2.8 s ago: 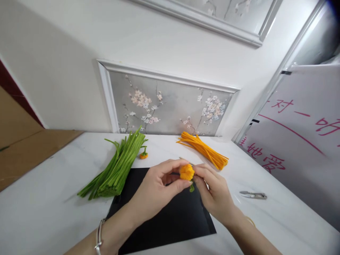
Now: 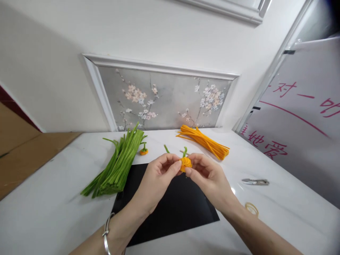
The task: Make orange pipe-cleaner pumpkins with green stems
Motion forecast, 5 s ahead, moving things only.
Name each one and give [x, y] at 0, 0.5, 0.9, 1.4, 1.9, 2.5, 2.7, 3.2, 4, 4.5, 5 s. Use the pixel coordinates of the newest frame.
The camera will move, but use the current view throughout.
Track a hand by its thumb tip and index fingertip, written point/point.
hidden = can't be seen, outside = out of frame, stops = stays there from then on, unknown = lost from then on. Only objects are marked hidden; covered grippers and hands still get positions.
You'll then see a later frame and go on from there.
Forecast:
orange pipe-cleaner pumpkin with green stem: [185, 164] [187, 166] [184, 169] [179, 166] [174, 166] [176, 171] [177, 172] [174, 170] [172, 174] stops
left hand: [184, 162]/[184, 163] [187, 166]/[188, 164] [188, 174]/[192, 163] [180, 172]/[182, 163] [175, 172]/[174, 162] [173, 169]/[177, 166] [174, 170]/[179, 168] [177, 175]/[178, 166] [170, 176]/[169, 171] [169, 176]/[168, 172] [168, 170]/[169, 171]
right hand: [186, 169]/[186, 163] [190, 162]/[188, 163] [188, 162]/[189, 166] [181, 165]/[181, 164] [174, 165]/[175, 166] [177, 163]/[173, 166] [178, 165]/[176, 167] [181, 163]/[179, 166] [173, 173]/[175, 173] [172, 171]/[174, 176] [174, 172]/[172, 171]

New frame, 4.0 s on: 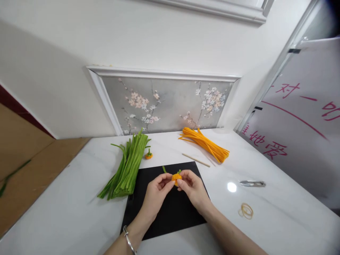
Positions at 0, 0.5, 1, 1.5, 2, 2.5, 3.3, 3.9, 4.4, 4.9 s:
left hand: [175, 181]/[174, 176] [174, 181]/[173, 177] [173, 176]/[174, 176] [174, 179]/[175, 174] [178, 187]/[177, 170] [176, 184]/[173, 170] [174, 179]/[176, 174] [180, 185]/[176, 179] stops
right hand: [178, 179]/[179, 178] [177, 177]/[179, 180] [178, 177]/[177, 176] [177, 184]/[175, 175] [178, 181]/[176, 174] [179, 187]/[176, 172] [183, 185]/[175, 182] [182, 184]/[174, 182] [181, 184]/[177, 179] [183, 181]/[179, 183]

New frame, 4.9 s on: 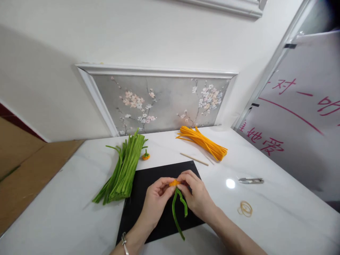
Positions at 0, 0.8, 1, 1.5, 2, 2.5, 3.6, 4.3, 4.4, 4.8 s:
left hand: [176, 187]/[175, 182] [177, 186]/[178, 183] [178, 186]/[177, 184] [176, 182]/[175, 174] [177, 192]/[183, 182] [175, 190]/[182, 185] [171, 181]/[172, 181] [173, 182]/[175, 179] stops
right hand: [181, 183]/[177, 185] [182, 183]/[177, 185] [182, 184]/[175, 185] [179, 188]/[171, 189] [182, 182]/[181, 185] [181, 184]/[180, 186] [174, 188]/[171, 187] [178, 182]/[174, 184] [178, 184]/[172, 185] [177, 181]/[174, 183]

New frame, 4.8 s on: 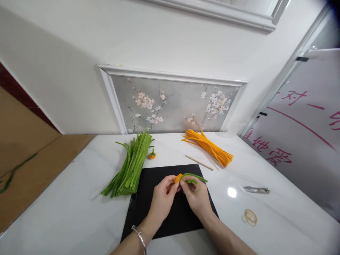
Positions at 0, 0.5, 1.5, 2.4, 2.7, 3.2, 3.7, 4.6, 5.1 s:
orange pipe-cleaner pumpkin with green stem: [178, 179] [178, 179] [179, 183] [180, 189] [178, 187] [181, 188] [181, 186] [182, 186] [184, 191]
left hand: [180, 183]/[180, 179] [179, 184]/[179, 180] [176, 178]/[178, 174] [186, 193]/[190, 183] [184, 188]/[183, 184] [184, 189]/[189, 183] [182, 186]/[184, 182] [186, 186]/[185, 185] [186, 188]/[188, 187]
right hand: [183, 180]/[181, 182] [185, 182]/[180, 182] [189, 181]/[185, 177] [188, 185]/[185, 186] [193, 184]/[190, 196] [187, 192]/[187, 188] [189, 191]/[186, 194] [184, 192]/[186, 186] [190, 194]/[185, 194]

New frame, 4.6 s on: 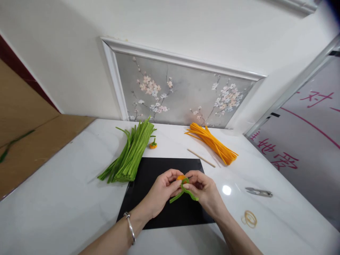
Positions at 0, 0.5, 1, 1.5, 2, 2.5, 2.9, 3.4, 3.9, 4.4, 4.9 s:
orange pipe-cleaner pumpkin with green stem: [182, 179] [183, 185] [182, 189] [180, 183] [182, 189] [181, 183] [183, 183] [182, 183] [184, 185] [185, 190] [186, 189]
left hand: [186, 180]/[185, 178] [186, 181]/[187, 181] [186, 188]/[191, 181] [181, 180]/[185, 179] [183, 194]/[186, 186] [186, 185]/[184, 179] [187, 185]/[184, 180] [186, 184]/[182, 178] [188, 187]/[182, 184] [187, 187]/[182, 184] [189, 191]/[184, 190]
right hand: [183, 185]/[185, 180] [190, 188]/[184, 187] [190, 188]/[184, 187] [183, 196]/[171, 193] [192, 186]/[185, 192] [191, 182]/[181, 181] [193, 181]/[185, 181] [190, 183]/[183, 183] [188, 183]/[188, 188] [193, 186]/[184, 189] [193, 184]/[186, 190]

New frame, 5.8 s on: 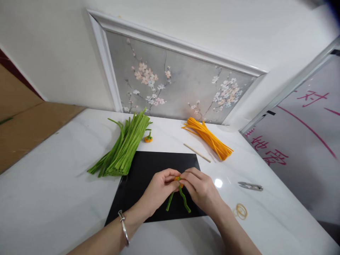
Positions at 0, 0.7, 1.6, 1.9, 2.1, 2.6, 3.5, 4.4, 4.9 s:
orange pipe-cleaner pumpkin with green stem: [178, 182] [181, 187] [179, 180] [177, 173] [176, 172] [177, 173] [179, 185] [177, 181] [176, 182]
left hand: [185, 181]/[184, 177] [184, 187]/[182, 172] [183, 181]/[181, 170] [181, 176]/[179, 168] [178, 171]/[178, 163] [174, 167]/[177, 166] [181, 186]/[183, 182] [184, 187]/[182, 180] [182, 186]/[181, 179]
right hand: [185, 178]/[180, 180] [185, 182]/[178, 183] [186, 177]/[181, 178] [181, 176]/[176, 179] [190, 170]/[184, 164] [176, 185]/[172, 188] [190, 176]/[185, 177] [186, 179]/[182, 183] [185, 181]/[180, 182]

